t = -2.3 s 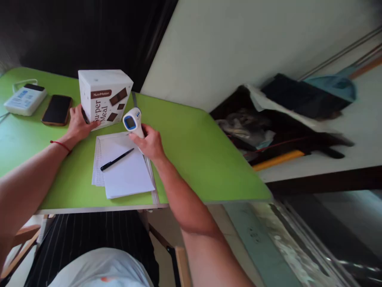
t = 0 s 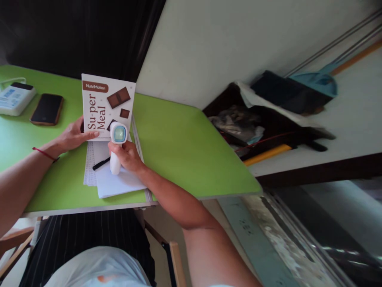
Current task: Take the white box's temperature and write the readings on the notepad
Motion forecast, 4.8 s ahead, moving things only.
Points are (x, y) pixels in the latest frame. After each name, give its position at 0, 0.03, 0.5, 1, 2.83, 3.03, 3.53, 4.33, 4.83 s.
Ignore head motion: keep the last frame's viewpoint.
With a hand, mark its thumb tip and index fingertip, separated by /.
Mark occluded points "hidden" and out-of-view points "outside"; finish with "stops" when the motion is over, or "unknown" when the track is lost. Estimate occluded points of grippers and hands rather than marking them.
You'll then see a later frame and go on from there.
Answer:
white Super Meal box: (107, 107) (107, 107) (107, 106) (108, 106) (87, 89) stops
white and blue infrared thermometer: (117, 143) (117, 143) (118, 144) (118, 144) (147, 133) stops
black pen: (103, 163) (103, 163) (103, 163) (103, 163) (103, 163) (103, 163) (115, 137) (129, 132) (121, 141)
white paper notepad: (116, 168) (116, 168) (116, 168) (116, 168) (109, 143) (110, 145) (115, 148) (121, 164) (117, 170)
left hand: (100, 135)/(97, 124) (101, 135)/(97, 124) (101, 135)/(97, 123) (99, 133)/(95, 123) (78, 116)/(69, 100) (80, 120)/(77, 114) (87, 134)/(94, 129) (98, 138)/(101, 131) (102, 141)/(103, 133)
right hand: (108, 144)/(114, 152) (108, 144)/(114, 152) (108, 144)/(113, 151) (108, 144)/(113, 151) (112, 147)/(114, 134) (110, 148)/(108, 131) (122, 140)/(120, 140) (150, 127)/(144, 130) (119, 135)/(120, 132)

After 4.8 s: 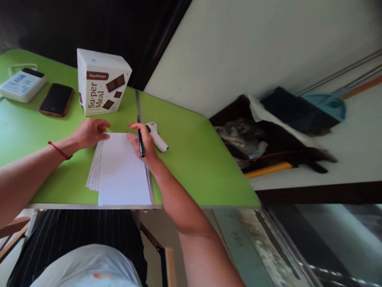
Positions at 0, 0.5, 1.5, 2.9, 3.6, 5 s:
white Super Meal box: (103, 82) (103, 82) (103, 82) (103, 82) (107, 83) (132, 96)
black pen: (140, 139) (142, 137) (160, 124) (137, 134) (133, 150) (135, 145)
left hand: (108, 138)/(110, 129) (110, 141)/(108, 146) (111, 153)/(110, 141) (115, 165)/(109, 145) (98, 102)/(88, 91) (116, 180)/(116, 165)
right hand: (127, 133)/(128, 130) (130, 133)/(130, 126) (145, 114)/(133, 117) (117, 140)/(120, 140) (117, 140)/(115, 139) (112, 144)/(116, 149)

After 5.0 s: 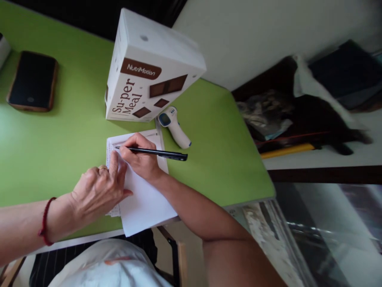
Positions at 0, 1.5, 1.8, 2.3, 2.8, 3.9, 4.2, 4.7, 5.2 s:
left hand: (127, 191)/(124, 168) (123, 187)/(123, 163) stops

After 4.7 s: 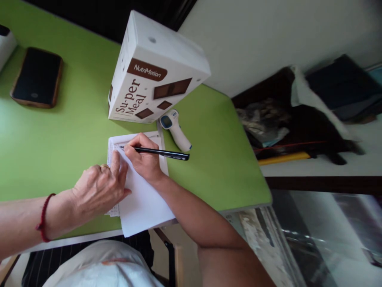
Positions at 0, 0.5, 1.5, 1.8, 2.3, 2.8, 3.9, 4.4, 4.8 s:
white Super Meal box: (153, 71) (153, 71) (153, 71) (153, 71) (148, 76) (144, 77) (142, 86) stops
white and blue infrared thermometer: (175, 130) (175, 130) (175, 130) (175, 130) (169, 119) (183, 138) (149, 157) stops
black pen: (156, 152) (154, 152) (146, 158) (140, 159) (122, 166) stops
left hand: (122, 187)/(121, 163) (122, 186)/(122, 163) (120, 174)/(111, 161) (105, 140)/(98, 141) (115, 114)/(107, 81) (112, 109)/(107, 99) (111, 131)/(104, 106) (111, 131)/(106, 107) (112, 131)/(109, 104)
right hand: (126, 145)/(131, 152) (126, 145)/(129, 153) (159, 146)/(152, 151) (152, 150)/(148, 155) (161, 126)/(165, 127) (161, 137)/(152, 130) (125, 159)/(127, 159) stops

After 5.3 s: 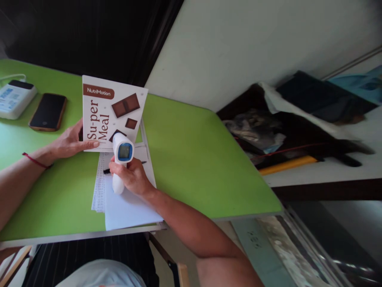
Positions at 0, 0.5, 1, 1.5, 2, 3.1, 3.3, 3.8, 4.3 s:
white Super Meal box: (112, 112) (114, 110) (117, 103) stops
white and blue infrared thermometer: (121, 159) (153, 131) (157, 137) (156, 138) (153, 147) (146, 154) stops
black pen: (108, 171) (108, 171) (108, 171) (108, 171) (108, 171) (109, 168) (111, 169) (137, 154) (118, 149)
white paper notepad: (128, 189) (128, 189) (128, 189) (128, 189) (128, 189) (128, 189) (128, 189) (119, 186) (124, 190)
left hand: (102, 145)/(99, 127) (101, 138)/(92, 119) (99, 133)/(92, 120) (96, 140)/(84, 144) (113, 209)/(113, 187) (105, 226)/(112, 186) (106, 226)/(108, 188) (112, 223)/(109, 189) (115, 207)/(106, 179)
right hand: (108, 164)/(114, 168) (143, 139)/(146, 136) (154, 144)/(157, 140) (154, 147)/(158, 143) (147, 151)/(154, 148) (129, 160)/(126, 158) (124, 168)/(124, 169) (130, 152)/(131, 152) (108, 151)/(108, 150)

